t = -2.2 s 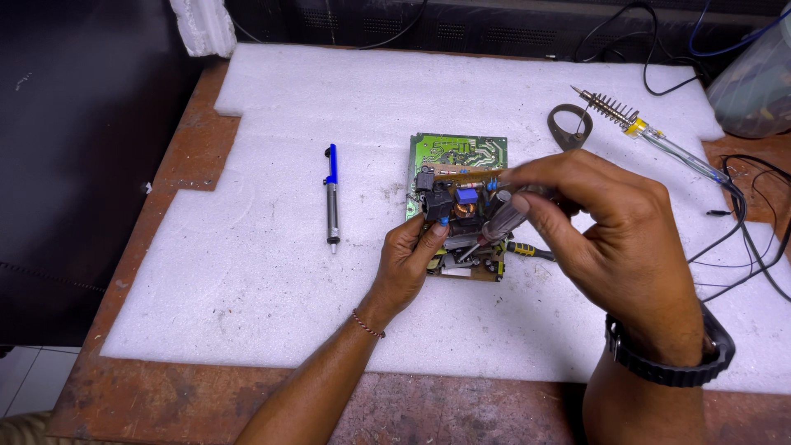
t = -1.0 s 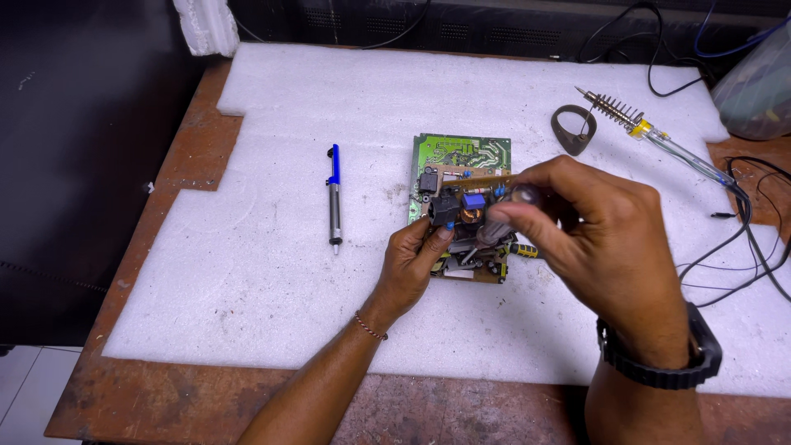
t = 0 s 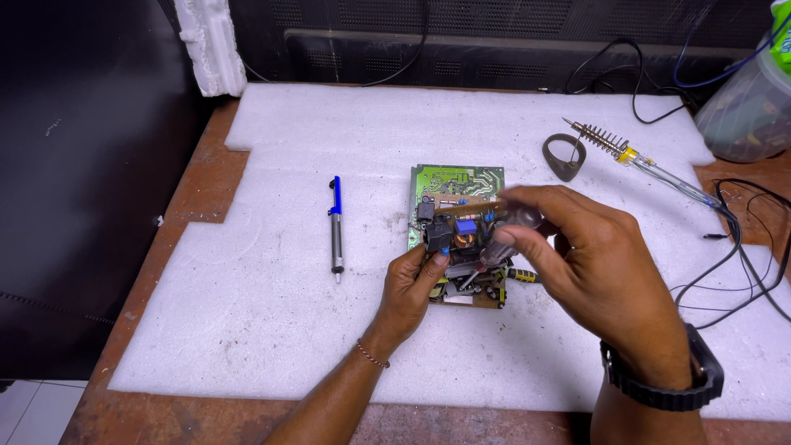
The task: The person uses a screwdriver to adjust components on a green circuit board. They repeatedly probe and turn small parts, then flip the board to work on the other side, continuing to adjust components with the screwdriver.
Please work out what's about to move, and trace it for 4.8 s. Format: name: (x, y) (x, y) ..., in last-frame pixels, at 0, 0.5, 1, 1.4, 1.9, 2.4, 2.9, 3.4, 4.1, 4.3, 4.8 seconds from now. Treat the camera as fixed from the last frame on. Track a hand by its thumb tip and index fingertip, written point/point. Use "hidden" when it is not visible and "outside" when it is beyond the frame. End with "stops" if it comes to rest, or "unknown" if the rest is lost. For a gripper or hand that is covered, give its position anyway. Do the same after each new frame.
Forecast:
brown power supply circuit board with black socket: (465, 242) (466, 243) (467, 243) (466, 244) (465, 241) (467, 241) (436, 213) (398, 218) (378, 214) (382, 216) (389, 214)
clear-handled screwdriver with red collar: (492, 256) (490, 258) (485, 259) (481, 258) (479, 259) (479, 267) (559, 232) (472, 257) (468, 261) (469, 259) (477, 262)
left hand: (445, 258)/(457, 252) (446, 259)/(460, 255) (447, 259)/(459, 252) (446, 259)/(456, 259) (445, 258)/(458, 249) (446, 259)/(460, 244) (407, 232)/(419, 218) (378, 225)/(391, 205) (370, 223)/(394, 199) (375, 224)/(402, 203) (382, 227)/(407, 209)
right hand: (502, 235)/(505, 195) (513, 237)/(510, 216) (511, 239)/(480, 194) (490, 244)/(483, 211) (489, 236)/(488, 210) (492, 231)/(500, 214) (674, 213)/(677, 213) (525, 287)/(551, 297) (520, 275)/(530, 279) (519, 272)/(531, 276) (531, 275)/(551, 280)

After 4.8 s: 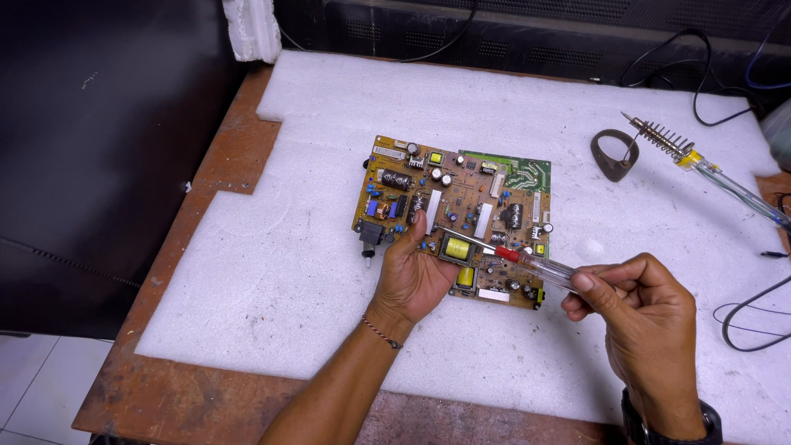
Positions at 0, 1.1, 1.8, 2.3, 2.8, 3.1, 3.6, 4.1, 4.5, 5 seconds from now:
clear-handled screwdriver with red collar: (522, 260) (526, 259) (524, 264) (508, 279) (505, 279) (506, 281) (504, 281) (504, 274) (509, 265) (516, 265)
right hand: (581, 279)/(603, 286) (583, 277)/(599, 281) (578, 286)/(595, 286) (548, 280)/(515, 287) (526, 294)/(500, 278) (523, 293)/(500, 276) (522, 300)/(509, 277) (541, 277)/(510, 267) (535, 281)/(540, 260) (515, 281)/(537, 259)

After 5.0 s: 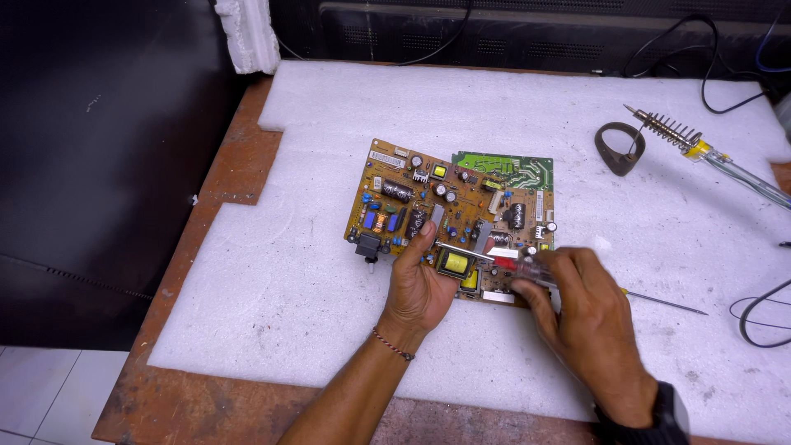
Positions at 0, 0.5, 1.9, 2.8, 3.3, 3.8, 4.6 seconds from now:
brown power supply circuit board with black socket: (426, 208) (433, 213) (437, 217) (436, 215) (436, 230) (432, 211) (420, 208)
clear-handled screwdriver with red collar: (519, 267) (528, 264) (475, 225) (478, 240) (486, 254) (531, 223) (448, 264)
left hand: (434, 225)/(444, 196) (437, 228)/(452, 203) (480, 257)/(485, 226) (483, 261)/(483, 228) (484, 264)/(469, 199) (457, 251)/(463, 242) (396, 210)/(449, 200)
right hand: (518, 283)/(540, 260) (534, 279)/(542, 249) (473, 207)/(469, 183) (471, 197)/(466, 202) (458, 211)/(461, 209) (537, 253)/(551, 220) (452, 250)/(443, 239)

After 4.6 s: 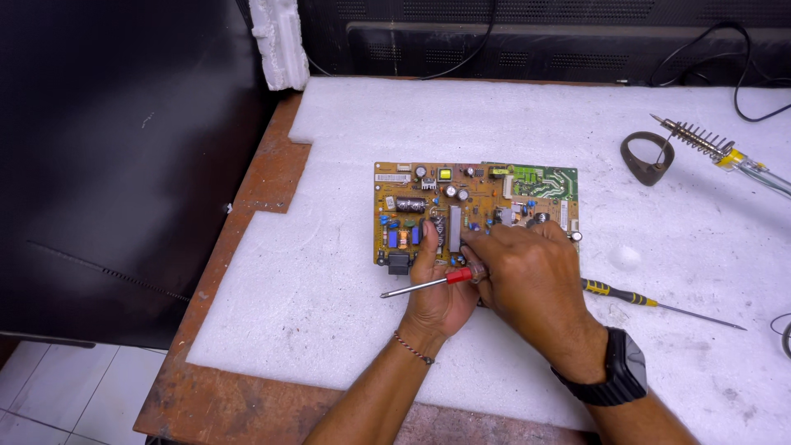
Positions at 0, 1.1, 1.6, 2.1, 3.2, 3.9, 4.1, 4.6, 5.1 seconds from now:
brown power supply circuit board with black socket: (445, 218) (453, 221) (445, 217) (445, 215) (440, 214) (421, 208) stops
clear-handled screwdriver with red collar: (473, 272) (485, 270) (528, 257) (558, 249) (546, 246) (528, 231) stops
left hand: (422, 219)/(474, 210) (433, 219)/(479, 212) (422, 221)/(477, 197) (424, 221)/(473, 197) (426, 222)/(465, 195) (428, 219)/(450, 198) stops
right hand: (478, 258)/(468, 247) (485, 262)/(478, 253) (504, 287)/(514, 250) (581, 263)/(561, 238) (576, 264)/(579, 252) (571, 258)/(569, 219) (582, 218)/(576, 252) (573, 252)/(572, 213) (580, 233)/(575, 235)

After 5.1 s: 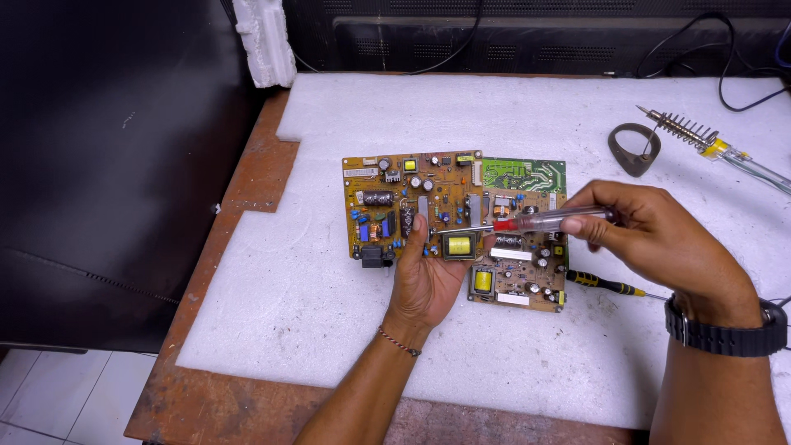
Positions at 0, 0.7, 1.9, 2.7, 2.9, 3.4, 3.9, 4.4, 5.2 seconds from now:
brown power supply circuit board with black socket: (413, 205) (413, 205) (449, 218) (443, 215) (456, 219) (505, 250) (518, 235) (466, 218) (424, 204)
clear-handled screwdriver with red collar: (519, 224) (518, 229) (547, 265) (554, 262) (620, 235) (633, 256) (604, 239) (530, 263) (531, 271)
left hand: (421, 217)/(444, 194) (419, 218)/(445, 193) (454, 234)/(474, 211) (452, 231)/(470, 210) (468, 241)/(466, 202) (494, 278)/(464, 261) (447, 249)/(472, 217) (449, 252)/(467, 204) (428, 246)/(432, 192)
right hand: (567, 225)/(562, 227) (552, 253)/(548, 224) (571, 279)/(569, 258) (561, 281)/(559, 257) (592, 259)/(609, 239) (586, 267)/(566, 239) (569, 258)/(567, 259) (508, 291)/(513, 270) (542, 304)/(541, 257)

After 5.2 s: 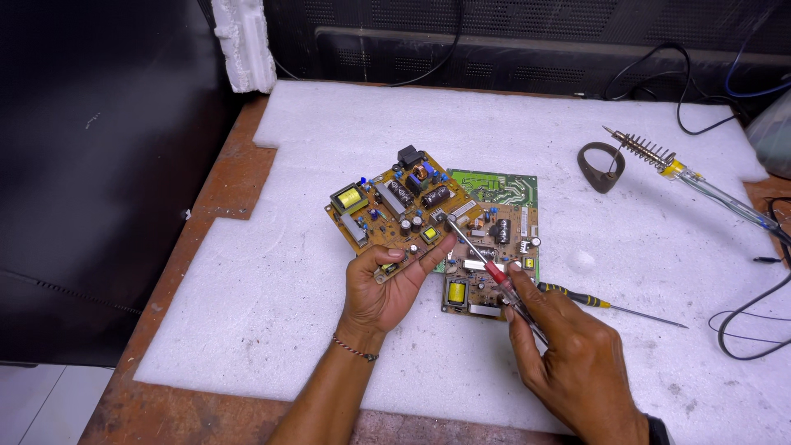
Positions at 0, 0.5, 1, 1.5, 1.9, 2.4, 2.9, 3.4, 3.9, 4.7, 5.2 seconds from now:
brown power supply circuit board with black socket: (400, 215) (403, 215) (402, 214) (401, 211) (409, 210) (412, 210) (414, 210) (420, 224) (413, 216) (412, 215) (406, 213)
clear-handled screwdriver with red collar: (503, 283) (502, 280) (501, 279) (502, 280) (508, 286) (510, 286) (518, 286) (521, 285) (515, 287) (514, 270) (516, 268)
left hand: (403, 257)/(409, 203) (404, 254)/(404, 199) (404, 256)/(407, 204) (409, 262)/(406, 198) (416, 258)/(423, 211) (420, 265)/(429, 218) (425, 265)/(434, 214) (415, 243)/(436, 221) (426, 261)/(415, 216) (424, 257)/(414, 205) (417, 252)/(408, 228)
right hand: (514, 316)/(513, 270) (510, 312)/(510, 265) (507, 311)/(508, 265) (524, 300)/(495, 275) (519, 298)/(493, 270) (515, 299)/(494, 268) (516, 293)/(497, 264) (524, 298)/(502, 267) (520, 299)/(493, 271) (514, 286)/(508, 251) (542, 286)/(523, 271)

